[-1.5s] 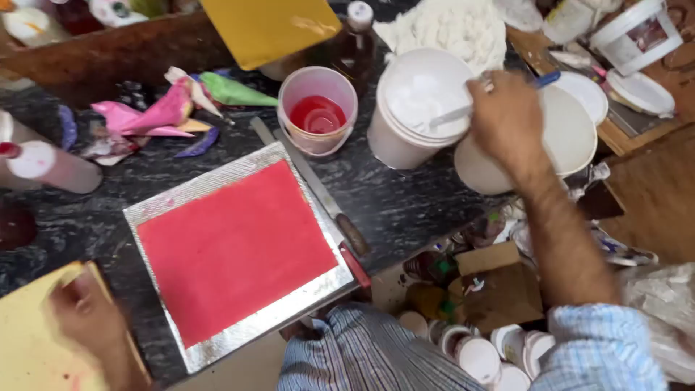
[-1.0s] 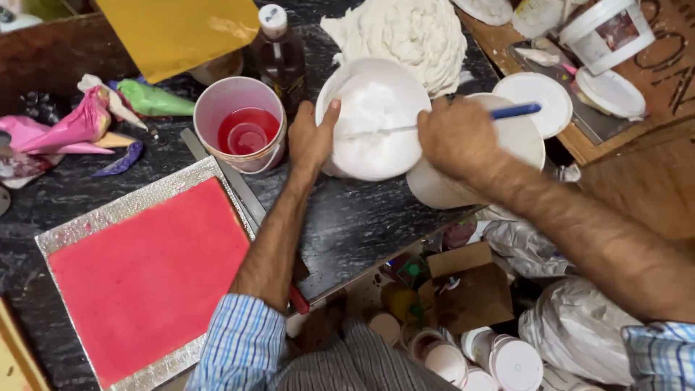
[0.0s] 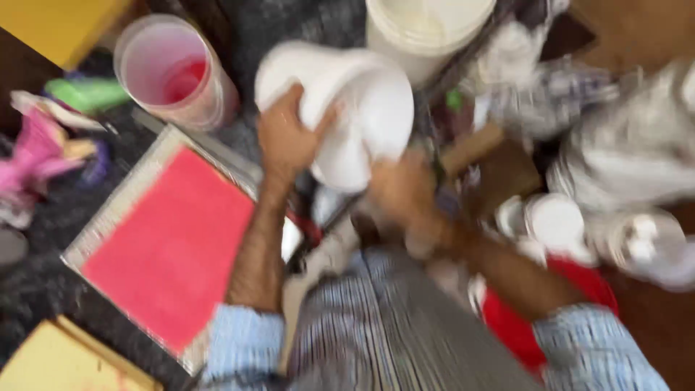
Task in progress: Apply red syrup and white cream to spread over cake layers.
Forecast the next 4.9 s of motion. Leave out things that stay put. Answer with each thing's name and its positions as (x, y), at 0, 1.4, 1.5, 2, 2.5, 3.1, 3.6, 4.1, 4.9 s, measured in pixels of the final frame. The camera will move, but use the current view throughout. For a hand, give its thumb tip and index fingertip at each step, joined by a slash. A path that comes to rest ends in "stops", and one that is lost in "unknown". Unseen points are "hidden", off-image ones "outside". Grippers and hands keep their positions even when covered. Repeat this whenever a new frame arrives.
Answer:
white cream bucket: (339, 109) (352, 127) (346, 167) (343, 113) (338, 162) (341, 142) (331, 129) (300, 143) (326, 141)
blue-handled icing spatula: (375, 163) (372, 183) (374, 204) (390, 167) (354, 235) (383, 176) (381, 151) (385, 194) (370, 218)
left hand: (342, 113)/(302, 120) (341, 151)/(303, 153) (336, 149)/(307, 143) (317, 148)/(281, 145) (344, 170)/(309, 153) (335, 163)/(298, 167) (326, 143)/(286, 161) (318, 149)/(277, 164) (345, 150)/(301, 141)
right hand: (365, 224)/(344, 201) (375, 208)/(387, 171) (375, 203)/(385, 170) (394, 174)/(383, 154) (404, 151)/(387, 123) (348, 214)/(334, 195) (388, 172)/(379, 138) (418, 225)/(407, 208) (398, 233)/(386, 218)

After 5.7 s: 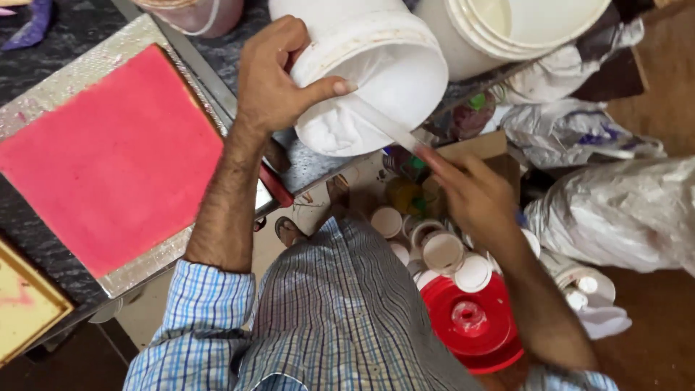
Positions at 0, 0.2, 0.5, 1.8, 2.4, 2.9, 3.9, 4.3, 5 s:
white cream bucket: (358, 67) (355, 55) (348, 43) outside stops
blue-handled icing spatula: (402, 137) (365, 170) (382, 194) (134, 224) (185, 188) (140, 176) (120, 169) (98, 186) (149, 112)
left hand: (349, 86)/(295, 63) (357, 76)/(296, 58) (281, 24)/(269, 59) outside outside outside outside outside outside
right hand: (433, 178)/(422, 155) (390, 192)/(377, 168) (408, 223)/(388, 213) (168, 253)/(150, 235) (198, 209)/(179, 189) (177, 207)/(157, 189) (146, 197)/(136, 172) (131, 217)/(96, 180) (188, 166)/(166, 131)

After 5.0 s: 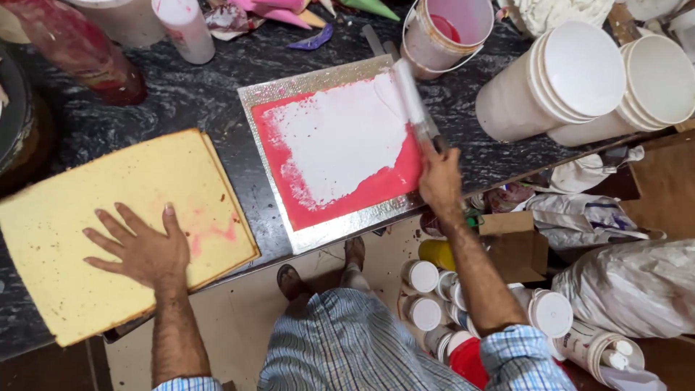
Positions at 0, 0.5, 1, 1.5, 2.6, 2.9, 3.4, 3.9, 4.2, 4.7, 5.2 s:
white cream bucket: (552, 83) (552, 83) (552, 83) (552, 83) (583, 111) (598, 133) (603, 126) (566, 89) stops
blue-handled icing spatula: (419, 122) (381, 157) (389, 183) (611, 157) (621, 244) (628, 213) (545, 238) (540, 202) (439, 186) (337, 212) (428, 134)
left hand: (169, 207)/(118, 205) (167, 204)/(113, 198) (149, 217)/(90, 209) (455, 161)/(439, 143) (595, 73)/(561, 79) (635, 152)/(616, 122) (635, 110)/(606, 92) (487, 165)/(470, 165) (243, 215)/(230, 215) (176, 234)/(116, 226) (171, 231)/(113, 220)
right hand: (425, 164)/(422, 136) (380, 183)/(374, 153) (404, 227)/(399, 213) (599, 213)/(614, 178) (650, 286)/(637, 285) (632, 240)/(630, 209) (567, 270)/(549, 259) (552, 246)/(534, 248) (447, 218)/(445, 196) (361, 253)/(346, 220) (432, 164)/(431, 142)

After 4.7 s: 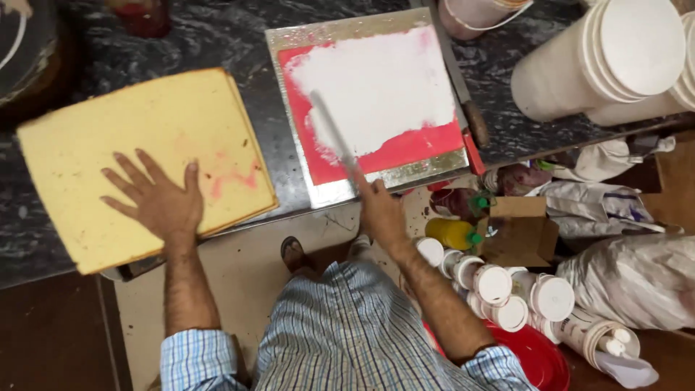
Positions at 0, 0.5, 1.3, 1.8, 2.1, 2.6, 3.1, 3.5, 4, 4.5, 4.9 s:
blue-handled icing spatula: (347, 161) (445, 89) (333, 113) (391, 136) (345, 132) (401, 117) (430, 93) (309, 103) (438, 141) (375, 130) (376, 183)
left hand: (193, 164)/(137, 151) (188, 161)/(134, 146) (193, 155)/(138, 142) (191, 152)/(135, 138) (190, 153)/(134, 140) (192, 156)/(136, 143) (183, 163)/(126, 151) (181, 149)/(122, 132) (190, 142)/(136, 130) (203, 145)/(139, 135) (197, 144)/(133, 132)
right hand: (368, 202)/(356, 169) (447, 120)/(448, 98) (338, 150)/(334, 113) (406, 174)/(399, 148) (355, 169)/(346, 131) (416, 157)/(410, 133) (435, 116)/(436, 97) (327, 138)/(322, 109) (446, 174)/(443, 153) (388, 160)/(381, 132) (401, 220)/(400, 192)

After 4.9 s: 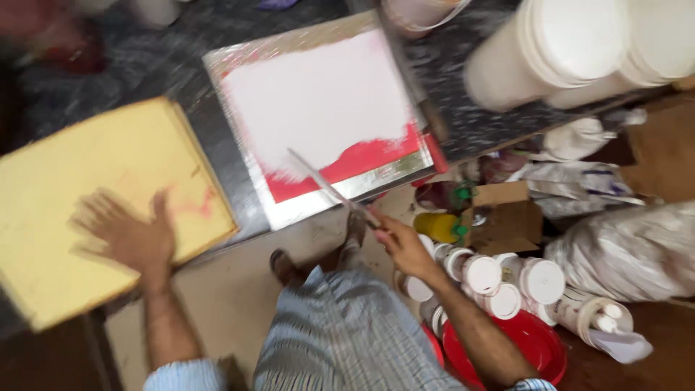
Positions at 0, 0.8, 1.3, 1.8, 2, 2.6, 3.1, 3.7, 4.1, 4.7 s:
white cream bucket: (548, 52) (596, 41) (671, 54) (639, 46) (575, 61) (557, 62) stops
blue-handled icing spatula: (347, 203) (618, 170) (609, 146) (561, 180) (570, 161) (546, 165) (412, 173) (439, 176) (352, 174) (420, 174)
red-handled knife: (428, 135) (428, 135) (428, 135) (428, 135) (428, 135) (438, 118) (445, 108) stops
left hand: (160, 197)/(94, 197) (543, 24)/(515, 47) (621, 99)/(597, 68) (572, 37)/(533, 45) (492, 75)/(480, 85) (480, 170)/(466, 167) (374, 245)/(370, 233) (123, 249)/(92, 240) (165, 218)/(94, 217) (150, 226)/(76, 226)
right hand: (377, 235)/(372, 207) (633, 228)/(625, 180) (608, 182)/(616, 141) (573, 208)/(559, 185) (571, 190)/(574, 166) (548, 195)/(555, 167) (419, 212)/(422, 189) (446, 211)/(447, 184) (366, 208)/(359, 182) (424, 200)/(424, 177)

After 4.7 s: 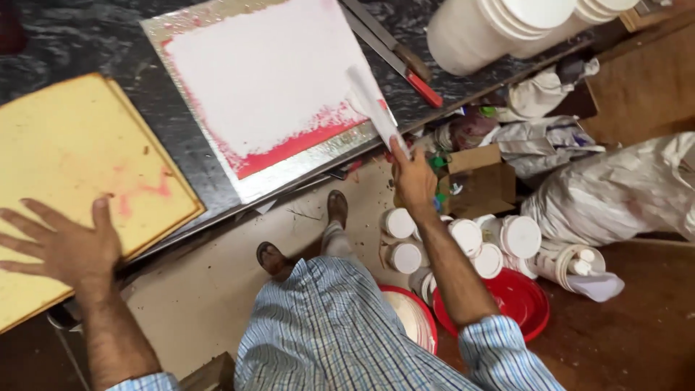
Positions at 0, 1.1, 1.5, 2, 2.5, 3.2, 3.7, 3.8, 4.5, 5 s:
blue-handled icing spatula: (389, 133) (324, 160) (342, 134) (336, 149) (340, 200) (277, 206) (350, 58) (373, 58) (243, 107) (421, 69)
left hand: (107, 195)/(25, 200) (112, 196)/(34, 198) (120, 192)/(45, 197) (125, 195)/(49, 195) (114, 190)/(34, 199) (113, 197)/(36, 206) (105, 182)/(33, 183) (109, 183)/(35, 181) (104, 172)/(29, 173) (113, 172)/(44, 173)
right hand: (394, 159)/(393, 135) (350, 192)/(339, 174) (357, 167)/(352, 143) (368, 188)/(355, 168) (363, 231)/(356, 208) (318, 236)/(298, 212) (372, 100)/(364, 72) (389, 96)/(380, 67) (283, 150)/(267, 116) (422, 117)/(422, 90)

